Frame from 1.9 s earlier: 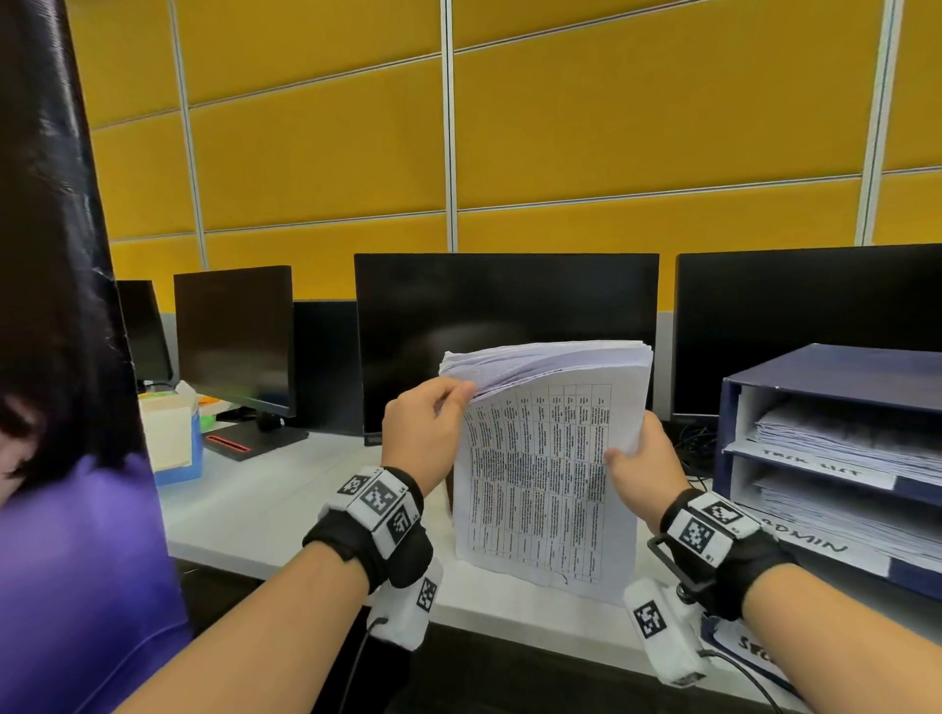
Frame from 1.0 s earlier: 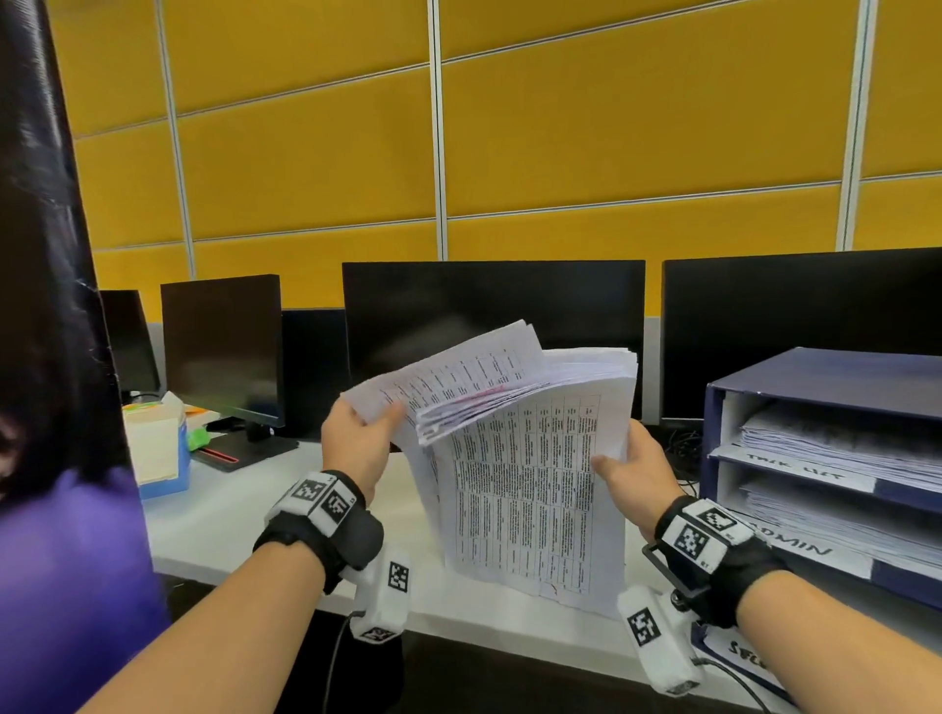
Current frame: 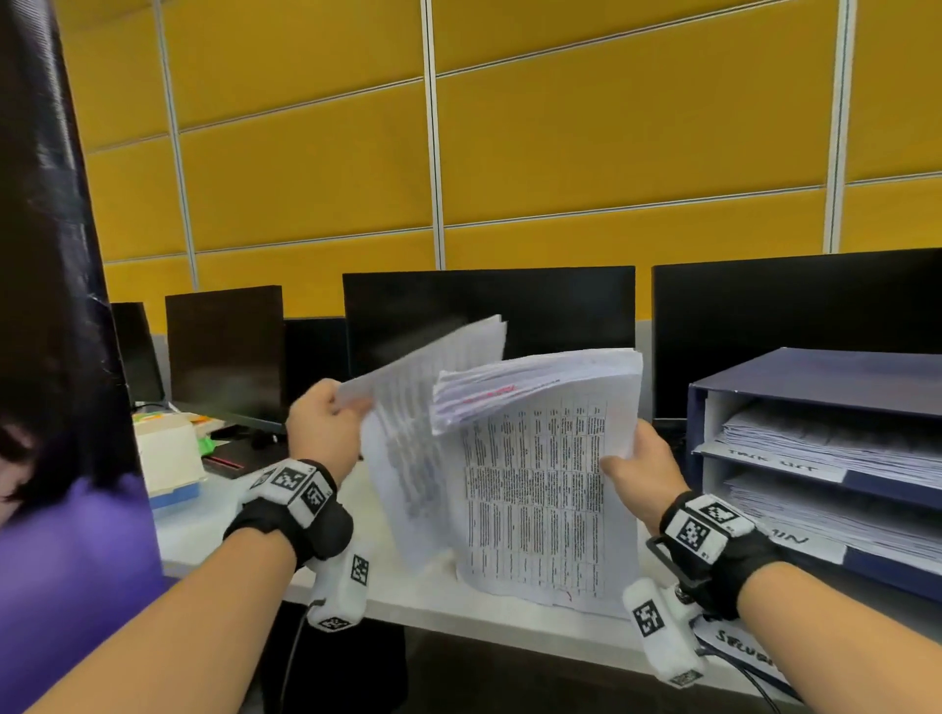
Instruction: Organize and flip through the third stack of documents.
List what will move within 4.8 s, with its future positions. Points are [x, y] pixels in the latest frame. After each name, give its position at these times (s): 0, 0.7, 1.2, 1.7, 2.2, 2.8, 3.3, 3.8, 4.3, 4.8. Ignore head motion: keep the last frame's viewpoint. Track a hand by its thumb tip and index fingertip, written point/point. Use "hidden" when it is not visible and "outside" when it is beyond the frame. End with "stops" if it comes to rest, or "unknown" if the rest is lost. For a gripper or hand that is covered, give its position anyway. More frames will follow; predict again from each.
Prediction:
thick stack of printed documents with red heading: [542, 478] [533, 469] [520, 463] [527, 466] [518, 474] [505, 479] [512, 469] [511, 474] [516, 479] [519, 447]
left hand: [364, 401]/[362, 407] [470, 426]/[470, 409] [454, 407]/[450, 397] [473, 465]/[461, 459] [473, 410]/[460, 414] [452, 546]/[450, 530] [467, 429]/[460, 430] [456, 388]/[455, 391] [434, 368]/[428, 369] [450, 380]/[447, 380]
right hand: [605, 458]/[601, 425] [597, 446]/[595, 414] [576, 425]/[582, 399] [582, 454]/[585, 424] [565, 451]/[569, 413] [570, 467]/[571, 437] [572, 457]/[576, 424] [564, 420]/[569, 390] [575, 391]/[588, 353] [574, 397]/[582, 366]

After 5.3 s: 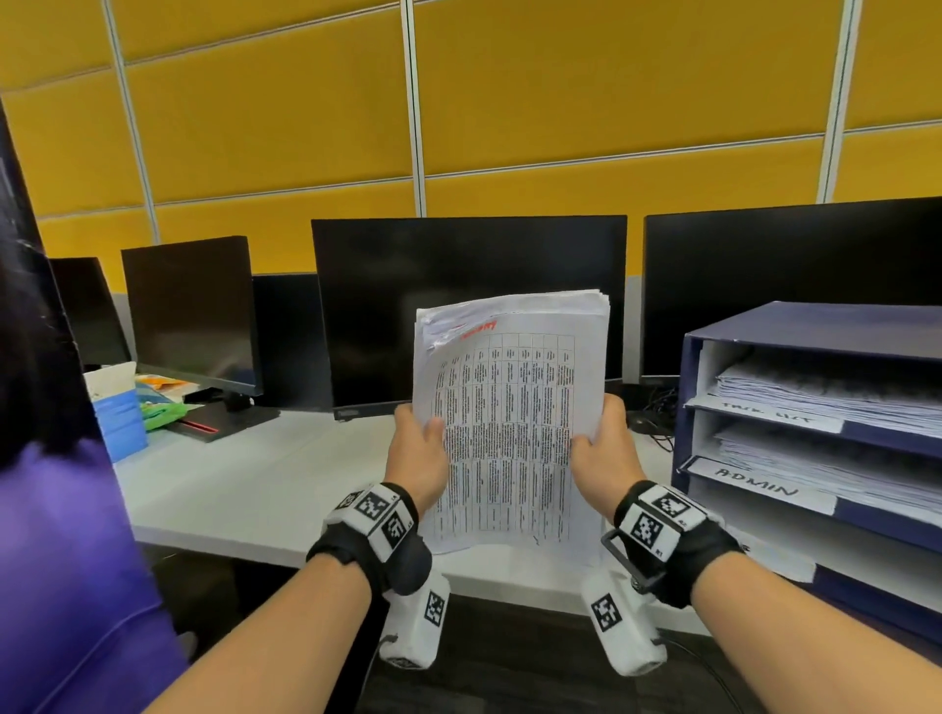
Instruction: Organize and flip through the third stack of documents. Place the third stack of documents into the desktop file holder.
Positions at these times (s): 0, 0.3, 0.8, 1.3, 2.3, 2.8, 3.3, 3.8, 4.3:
thick stack of printed documents with red heading: [509, 427] [506, 378] [515, 414] [515, 428] [706, 649] outside outside outside outside
left hand: [433, 415]/[428, 406] [428, 390]/[422, 380] [448, 407]/[445, 392] [439, 391]/[435, 390] [571, 538]/[548, 532] outside/[617, 673] [693, 689]/[679, 615] [734, 618]/[715, 544] [663, 655]/[613, 641]
right hand: [581, 435]/[583, 398] [576, 404]/[580, 363] [582, 419]/[587, 378] [585, 424]/[594, 389] [861, 638]/[837, 613] outside outside outside outside

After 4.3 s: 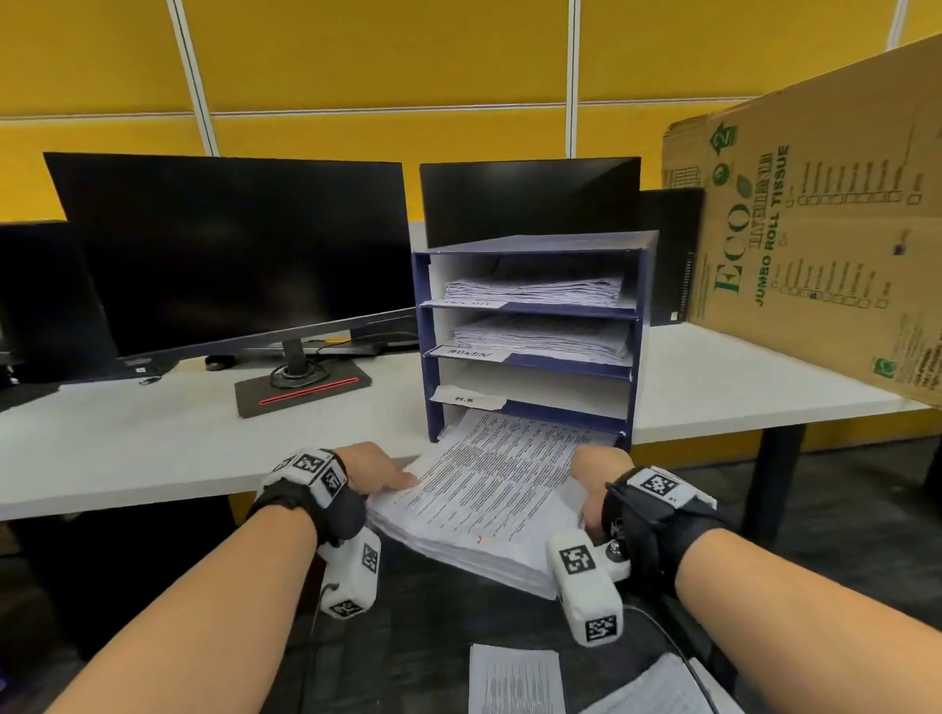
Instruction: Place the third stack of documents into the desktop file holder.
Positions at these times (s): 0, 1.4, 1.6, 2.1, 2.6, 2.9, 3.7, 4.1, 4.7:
thick stack of printed documents with red heading: [493, 489] [515, 439] [516, 442] [501, 443] [511, 442] [518, 439] [518, 437] [516, 438] [531, 440]
left hand: [419, 481]/[393, 486] [436, 448]/[422, 429] [440, 455]/[440, 451] [442, 446]/[440, 422] [458, 435]/[454, 435] [458, 426]/[465, 434] [445, 446]/[463, 424] [444, 451]/[453, 418] [460, 438]/[468, 421]
right hand: [557, 482]/[571, 469] [558, 423]/[575, 442] [570, 465]/[578, 473] [539, 494]/[530, 447] [563, 469]/[564, 459] [577, 456]/[572, 455] [578, 453]/[568, 451] [579, 459]/[570, 452] [578, 492]/[594, 462]

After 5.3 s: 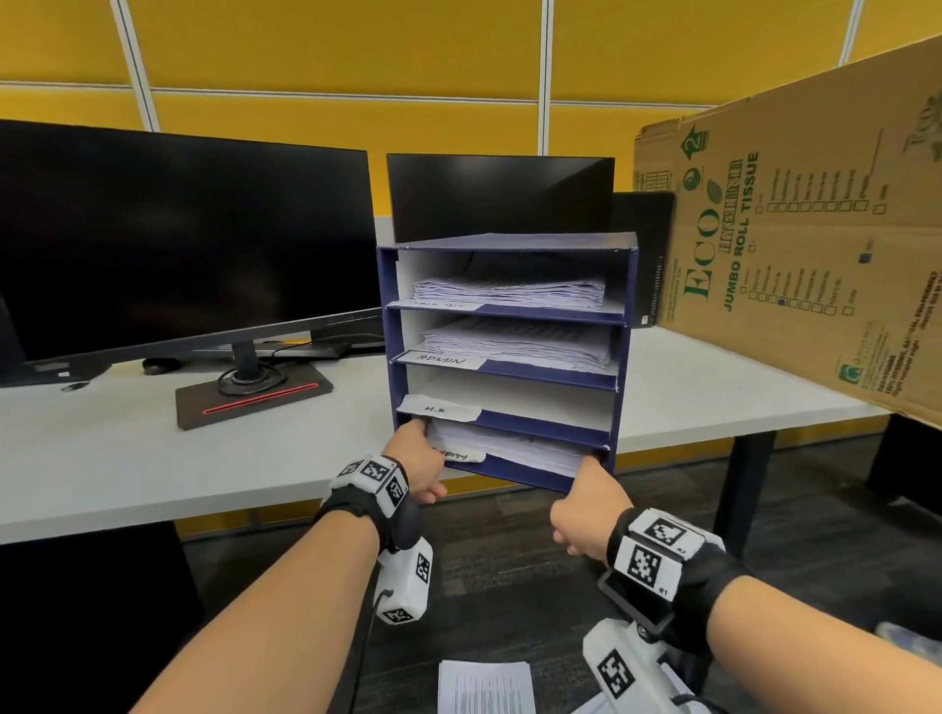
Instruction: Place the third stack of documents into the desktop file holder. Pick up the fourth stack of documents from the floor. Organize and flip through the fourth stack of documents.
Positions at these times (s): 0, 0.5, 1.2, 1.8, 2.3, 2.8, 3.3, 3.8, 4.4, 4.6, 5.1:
thick stack of printed documents with red heading: [508, 449] [521, 430] stops
thin sheaf of printed pages: [486, 689] [486, 689] [486, 689] [486, 689] outside outside outside [375, 699] outside [206, 597] [290, 473]
left hand: [430, 453]/[428, 415] [356, 550]/[382, 526] [374, 688]/[386, 680] outside outside outside outside [358, 695]/outside [232, 649]/[231, 689] [184, 601]/[215, 641] [250, 518]/[231, 497]
right hand: [556, 511]/[575, 465] [509, 571]/[492, 567] [444, 687]/[444, 687] outside outside outside outside [387, 695]/[393, 684] [250, 667]/[244, 629] [256, 580]/[233, 535] [419, 510]/[408, 498]

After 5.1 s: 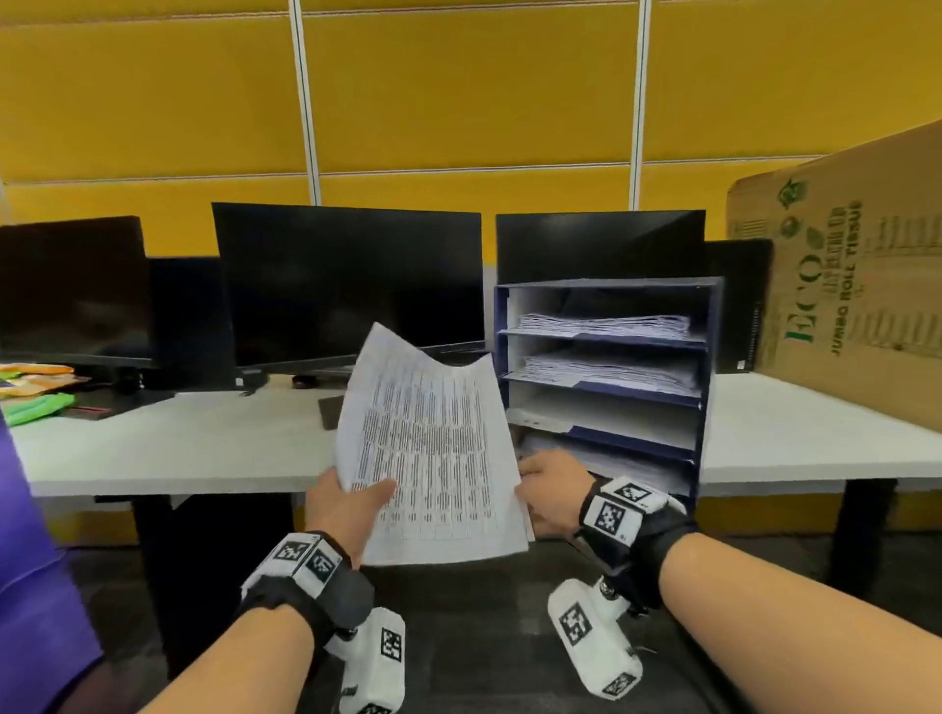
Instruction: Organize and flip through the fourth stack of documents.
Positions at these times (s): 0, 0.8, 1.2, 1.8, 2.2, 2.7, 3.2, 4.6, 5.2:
thick stack of printed documents with red heading: [611, 464] [564, 462] [569, 467] [571, 466] [574, 469] [566, 466] [529, 508] [442, 374] [447, 363]
thin sheaf of printed pages: [427, 449] [437, 440] [426, 429] [412, 432] [412, 432] [412, 432] [412, 432] [376, 424] [364, 450]
left hand: [392, 485]/[379, 468] [434, 458]/[412, 438] [459, 477]/[437, 448] [538, 463]/[534, 460] [567, 465]/[564, 461] [527, 448]/[529, 454] [448, 454]/[454, 440] [388, 438]/[362, 452] [303, 448]/[299, 451]
right hand: [521, 494]/[511, 487] [578, 465]/[581, 455] [608, 469]/[619, 468] [614, 473]/[614, 466] [613, 471]/[614, 465] [618, 476]/[605, 467] [539, 455]/[577, 495] [467, 355]/[463, 337] [475, 346]/[472, 323]

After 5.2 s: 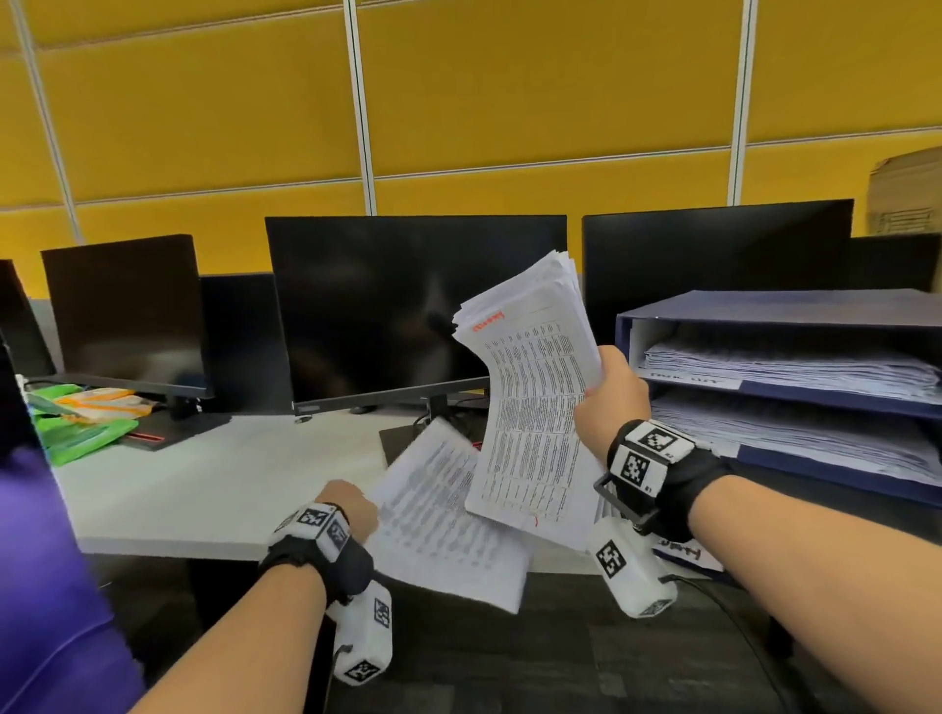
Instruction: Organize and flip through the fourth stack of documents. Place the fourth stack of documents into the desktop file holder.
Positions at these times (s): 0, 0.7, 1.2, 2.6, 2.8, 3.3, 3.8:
thick stack of printed documents with red heading: [533, 400] [462, 448] [467, 434] [468, 404] [464, 390] [475, 411] [580, 561]
thin sheaf of printed pages: [442, 518] [446, 421] [457, 406] hidden hidden hidden hidden
left hand: [368, 511]/[362, 512] [344, 456]/[349, 469] [381, 444]/[371, 446] [411, 400]/[398, 390] [398, 404]/[386, 391] [408, 456]/[399, 439] [479, 582]/[459, 521]
right hand: [587, 393]/[582, 363] [522, 414]/[515, 409] [518, 392]/[523, 371] [522, 407]/[531, 382] [530, 405]/[536, 386] [561, 451]/[558, 428] [695, 607]/[691, 589]

